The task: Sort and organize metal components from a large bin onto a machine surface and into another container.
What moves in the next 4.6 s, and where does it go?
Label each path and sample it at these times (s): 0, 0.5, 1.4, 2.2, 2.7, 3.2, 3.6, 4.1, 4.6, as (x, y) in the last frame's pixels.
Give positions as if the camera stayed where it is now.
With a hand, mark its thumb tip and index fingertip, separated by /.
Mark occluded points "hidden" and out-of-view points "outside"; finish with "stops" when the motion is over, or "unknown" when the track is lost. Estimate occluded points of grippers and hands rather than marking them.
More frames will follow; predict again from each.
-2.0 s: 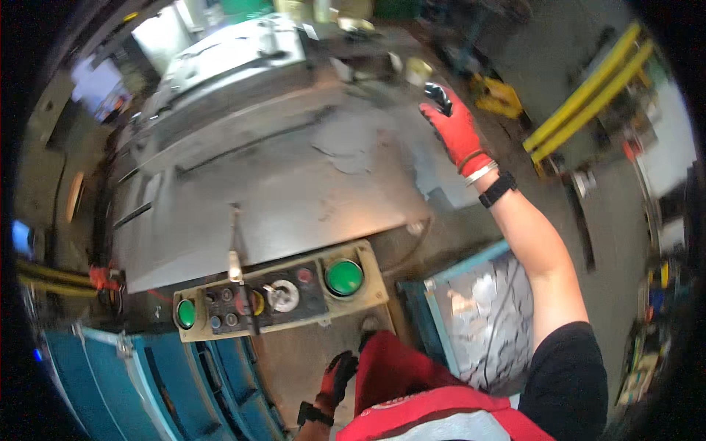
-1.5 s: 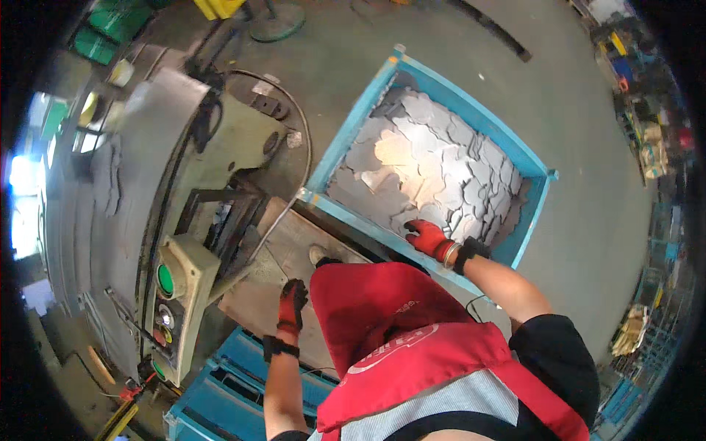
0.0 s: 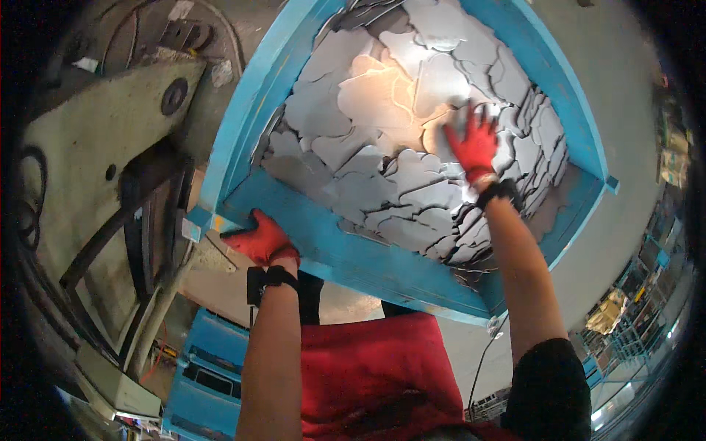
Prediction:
stack of flat gray metal blanks: hidden hidden (426, 181) (413, 229) (410, 228) (400, 225) (433, 240) (386, 364) hidden
left hand: (258, 210)/(218, 234) (256, 211)/(222, 238) (259, 210)/(219, 238) (260, 209)/(221, 235) (258, 207)/(226, 232) (257, 208)/(225, 232) (261, 201)/(223, 226) (274, 322)/(259, 295) (229, 387)/(232, 369)
right hand: (440, 135)/(466, 110) (410, 199)/(437, 168) (443, 191)/(450, 168) (433, 237)/(439, 210) (422, 240)/(431, 215) (415, 248)/(421, 232) (447, 249)/(443, 242) (438, 374)/(423, 340) unknown

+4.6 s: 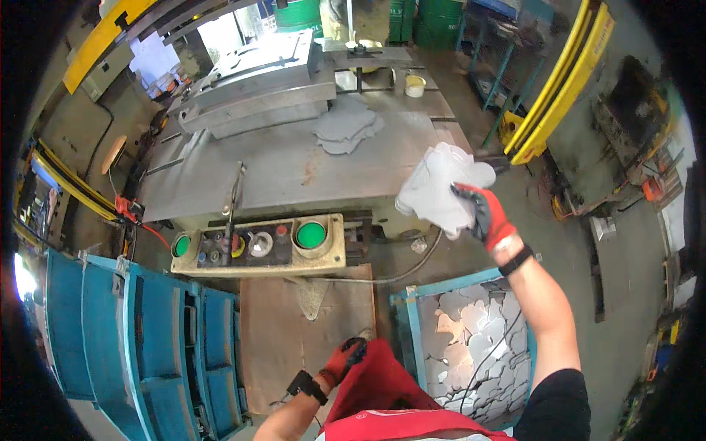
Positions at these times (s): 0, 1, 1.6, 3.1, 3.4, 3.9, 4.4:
stack of flat gray metal blanks: (443, 189) (390, 133) hidden hidden hidden hidden hidden
stack of flat gray metal blanks: hidden hidden hidden hidden (456, 335) (453, 349) (448, 353)
left hand: (356, 344)/(362, 341) (362, 333)/(364, 333) (403, 294)/(382, 292) (408, 297)/(390, 292) stops
right hand: (461, 189)/(449, 185) (454, 285)/(457, 274) (452, 378)/(453, 377) (424, 342)/(431, 340) (451, 347)/(458, 346) (447, 364)/(455, 356) (443, 366)/(454, 359)

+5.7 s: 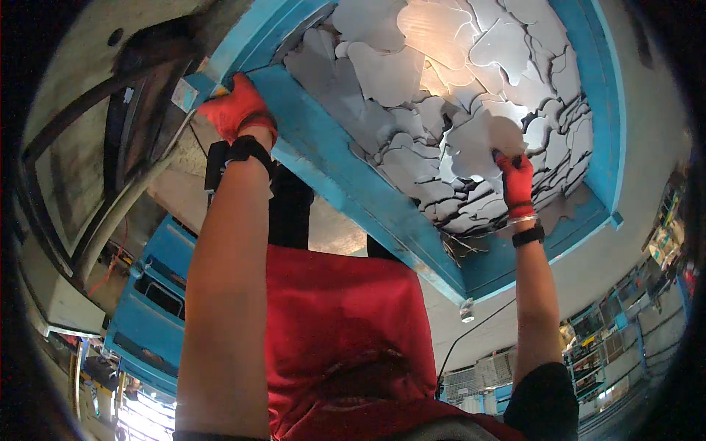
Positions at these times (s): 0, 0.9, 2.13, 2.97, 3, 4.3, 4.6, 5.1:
stack of flat gray metal blanks: (410, 163) (408, 167) (403, 171) (404, 170) (406, 171) (422, 156) (454, 191) hidden
left hand: (242, 74)/(211, 101) (243, 73)/(212, 100) (241, 76)/(213, 101) (244, 73)/(215, 97) (244, 73)/(216, 97) (243, 72)/(213, 97) (249, 76)/(228, 92) (198, 232)/(208, 219)
right hand: (494, 157)/(495, 149) (415, 165)/(433, 145) (417, 175)/(421, 154) (418, 165)/(427, 148) (419, 167)/(429, 151) (437, 166)/(436, 155) (476, 198)/(477, 177) outside/(137, 440)

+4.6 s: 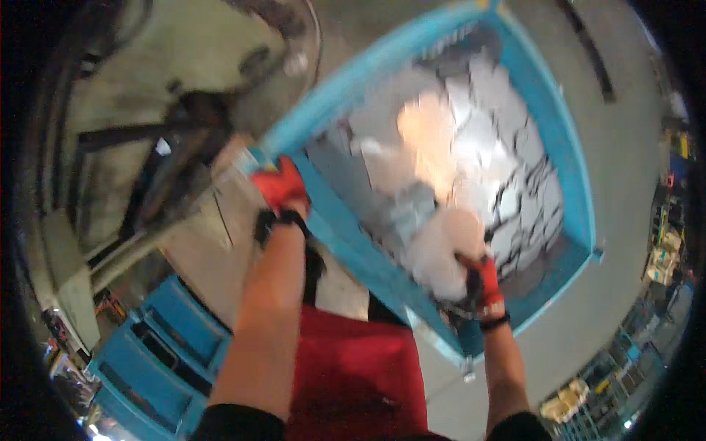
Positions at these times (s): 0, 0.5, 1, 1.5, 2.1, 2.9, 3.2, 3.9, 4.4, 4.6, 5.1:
stack of flat gray metal blanks: (445, 251) (209, 347) hidden hidden hidden hidden hidden hidden hidden hidden hidden
left hand: (290, 155)/(269, 164) (229, 274)/(236, 267) (207, 315)/(217, 310) (220, 311)/(230, 306) (271, 262)/(267, 257) (300, 174)/(261, 183) (294, 180)/(256, 188) (286, 179)/(250, 185) (292, 184)/(255, 187) (298, 183)/(257, 183) (299, 183)/(259, 185)
right hand: (462, 257)/(462, 243) (384, 326)/(364, 221) unknown

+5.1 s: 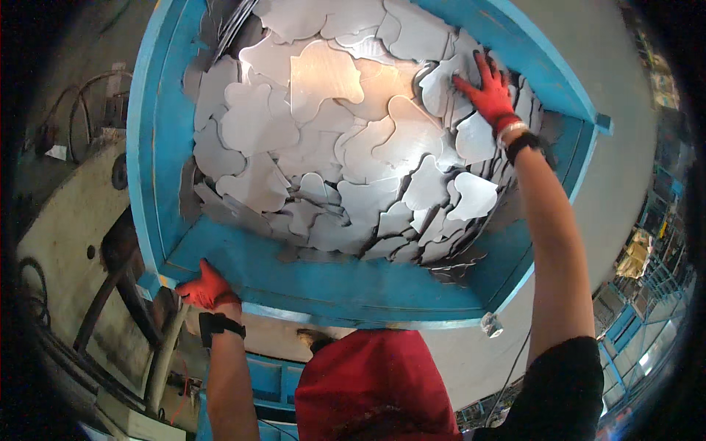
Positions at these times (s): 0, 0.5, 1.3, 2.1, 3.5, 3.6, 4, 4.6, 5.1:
right hand: (450, 88)/(472, 59) (396, 186)/(429, 150) (400, 224)/(425, 197) (406, 211)/(420, 172) (372, 37)/(413, 11) (371, 50)/(409, 18) (345, 65)/(362, 6) (321, 187)/(306, 131) (311, 194)/(300, 155)

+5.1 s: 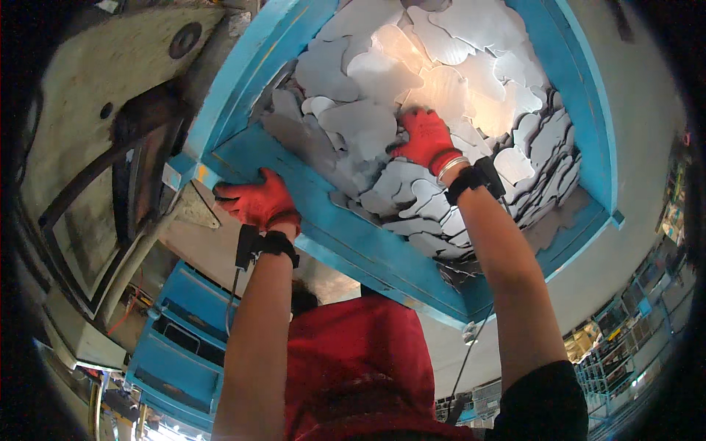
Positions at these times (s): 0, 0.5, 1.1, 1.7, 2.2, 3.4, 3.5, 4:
stack of flat gray metal blanks: hidden hidden (465, 192) (420, 233) (410, 229) (430, 383) outside hidden
left hand: (264, 170)/(215, 187) (266, 169)/(215, 187) (264, 170)/(213, 187) (263, 165)/(210, 187) (260, 167)/(213, 187) (363, 310)/(345, 259) (363, 377)/(336, 324) outside
right hand: (397, 155)/(403, 117) (412, 159)/(419, 132) (493, 188)/(505, 169) (430, 249)/(439, 216) (423, 244)/(429, 223) (475, 310)/(474, 294) (456, 359)/(459, 333) outside

